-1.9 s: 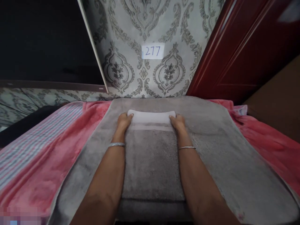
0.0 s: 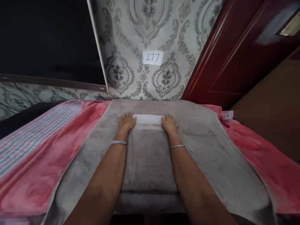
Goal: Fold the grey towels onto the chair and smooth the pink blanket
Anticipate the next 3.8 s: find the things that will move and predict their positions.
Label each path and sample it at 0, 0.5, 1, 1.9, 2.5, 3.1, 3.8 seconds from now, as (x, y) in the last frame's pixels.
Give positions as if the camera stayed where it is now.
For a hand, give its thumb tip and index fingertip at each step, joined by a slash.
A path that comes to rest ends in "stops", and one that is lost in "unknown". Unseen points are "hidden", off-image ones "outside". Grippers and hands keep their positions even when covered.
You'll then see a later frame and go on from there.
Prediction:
small grey towel with white band: (148, 147) (147, 144) (149, 144) (152, 152) (153, 154) (154, 153) (152, 166)
left hand: (135, 117)/(132, 113) (137, 118)/(132, 113) (138, 149)/(137, 136) (138, 218)/(139, 210) (145, 205)/(144, 203) (133, 175)/(134, 171) (138, 215)/(135, 200)
right hand: (162, 117)/(164, 115) (149, 133)/(151, 125) (153, 138)/(155, 127) (187, 177)/(184, 156) (190, 179)/(185, 162) (190, 176)/(187, 157) (199, 188)/(191, 169)

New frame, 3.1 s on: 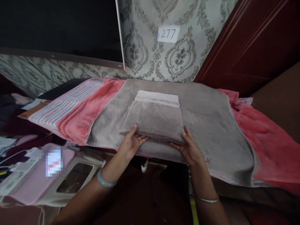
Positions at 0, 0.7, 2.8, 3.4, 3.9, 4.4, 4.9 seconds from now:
small grey towel with white band: (155, 115) (153, 123) hidden (265, 139) hidden hidden hidden
left hand: (138, 124)/(139, 125) (139, 144)/(138, 139) unknown
right hand: (181, 132)/(183, 123) (186, 139)/(184, 132) unknown

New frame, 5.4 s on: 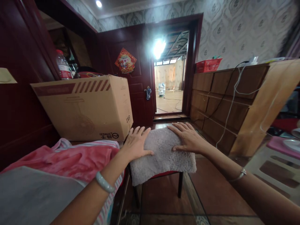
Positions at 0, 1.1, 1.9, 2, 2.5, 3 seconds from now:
small grey towel with white band: (163, 153) (159, 147) (159, 160) (159, 160) hidden hidden
left hand: (153, 153)/(150, 129) (145, 149)/(150, 131) outside unknown
right hand: (170, 150)/(167, 127) (170, 146)/(166, 127) (165, 148)/(159, 131) (147, 169)/(137, 150) outside outside

